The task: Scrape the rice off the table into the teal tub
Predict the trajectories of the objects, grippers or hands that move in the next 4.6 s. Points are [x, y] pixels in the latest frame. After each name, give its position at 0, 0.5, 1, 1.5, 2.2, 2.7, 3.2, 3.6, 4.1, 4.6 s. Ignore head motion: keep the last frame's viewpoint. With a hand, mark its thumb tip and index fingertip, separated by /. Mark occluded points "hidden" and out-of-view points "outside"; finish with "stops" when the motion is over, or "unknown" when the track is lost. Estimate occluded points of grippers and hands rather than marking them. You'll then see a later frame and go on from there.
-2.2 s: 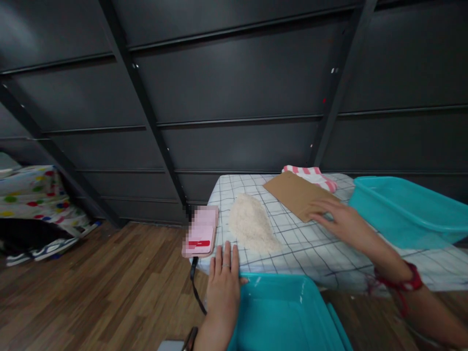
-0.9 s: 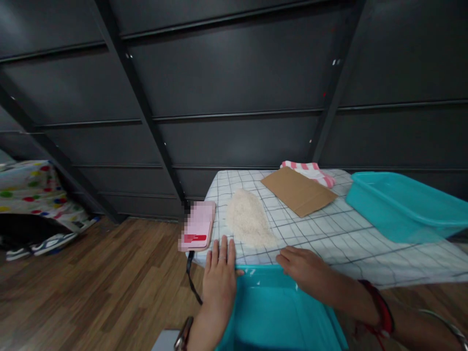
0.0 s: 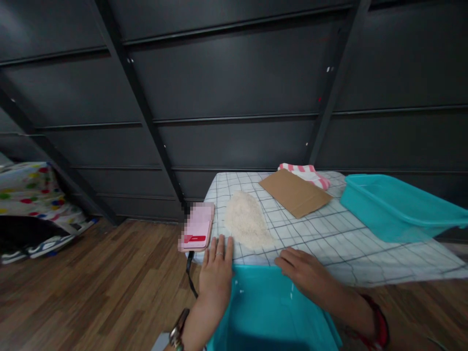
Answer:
brown cardboard sheet: [295, 193] [295, 193] [295, 193] [295, 193] [295, 193] [296, 194] [297, 195] [297, 196] [292, 183] [295, 191]
teal plastic tub: [272, 312] [274, 312] [274, 313] [275, 312] [274, 308] [274, 307] [273, 304] [274, 296] stops
left hand: [221, 262]/[230, 239] [230, 266]/[231, 240] [231, 265]/[231, 239] [231, 268]/[236, 241] [229, 270]/[231, 242] [229, 269]/[228, 241] stops
right hand: [286, 264]/[279, 271] [287, 263]/[283, 277] [284, 237]/[283, 240] [259, 231]/[255, 231] [305, 183]/[307, 179] unknown

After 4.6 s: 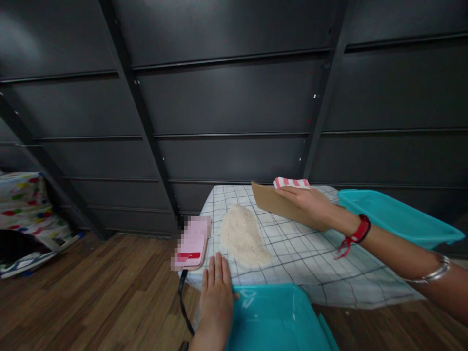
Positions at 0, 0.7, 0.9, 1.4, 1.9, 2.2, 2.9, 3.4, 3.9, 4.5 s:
brown cardboard sheet: [290, 207] [298, 231] [302, 227] [306, 235] [320, 212] [311, 225] stops
teal plastic tub: [272, 322] [272, 329] [272, 331] [273, 339] [274, 340] [275, 347] [276, 345] [274, 345] [274, 340] [270, 334]
left hand: [224, 286]/[226, 258] [225, 287]/[225, 259] [226, 288]/[225, 258] [226, 288]/[224, 258] [228, 288]/[224, 259] [229, 287]/[224, 259] [222, 290]/[224, 258] [220, 288]/[224, 257] [220, 289]/[225, 256] [215, 282]/[224, 254]
right hand: [292, 205]/[274, 192] [315, 229]/[282, 222] [320, 225]/[288, 218] [321, 229]/[289, 221] [314, 196]/[305, 195] [287, 290]/[264, 261] [293, 280]/[267, 264] [301, 281]/[265, 264] [305, 285]/[272, 262] [297, 280]/[268, 260]

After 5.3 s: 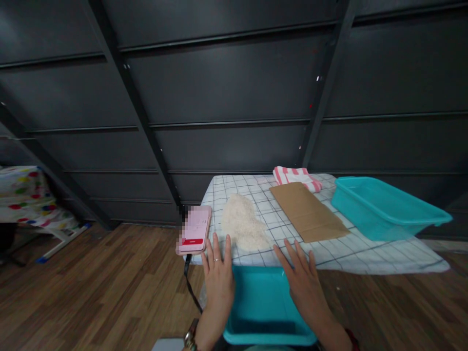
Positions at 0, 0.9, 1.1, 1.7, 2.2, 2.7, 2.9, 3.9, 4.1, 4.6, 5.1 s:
teal plastic tub: [266, 304] [261, 291] [260, 295] [257, 294] [259, 296] [263, 315] [266, 318] [268, 317] [269, 320] [273, 313] [269, 315]
left hand: [218, 266]/[227, 236] [218, 270]/[226, 237] [222, 275]/[230, 243] [232, 284]/[231, 247] [219, 280]/[234, 248] [213, 289]/[240, 256] [213, 293]/[241, 258] [216, 289]/[246, 257] [213, 292]/[244, 258] [220, 287]/[250, 253] [214, 295]/[244, 256]
right hand: [297, 269]/[274, 247] [283, 264]/[264, 247] [274, 271]/[260, 254] [270, 318]/[260, 310] [267, 324]/[258, 326] [278, 347]/outside [294, 291]/[282, 276] [310, 316]/[281, 293] [311, 312]/[285, 290] [316, 310]/[293, 287] [314, 317]/[285, 287]

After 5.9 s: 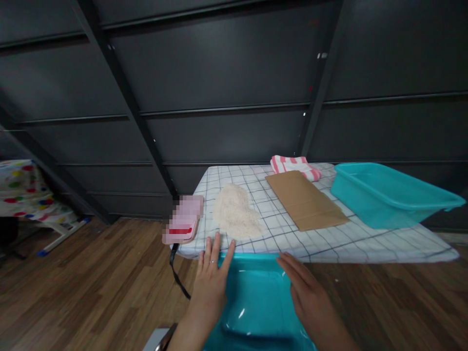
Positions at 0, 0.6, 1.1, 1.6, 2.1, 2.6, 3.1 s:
brown cardboard sheet: [305, 201] [305, 201] [305, 201] [303, 191] [301, 179] [308, 192] [308, 209]
left hand: [206, 275]/[233, 242] [212, 260]/[233, 235] [211, 261]/[233, 235] [210, 262]/[231, 235] [208, 263]/[233, 235] stops
right hand: [298, 281]/[273, 260] [283, 268]/[270, 254] [307, 209]/[306, 199] unknown

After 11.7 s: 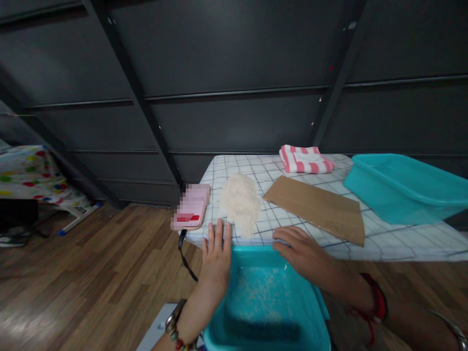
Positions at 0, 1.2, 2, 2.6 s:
left hand: [211, 260]/[229, 225] [212, 254]/[226, 226] [213, 247]/[223, 222] [212, 257]/[235, 224]
right hand: [280, 246]/[275, 250] [281, 250]/[275, 252] [283, 252]/[277, 255] [287, 253]/[275, 253]

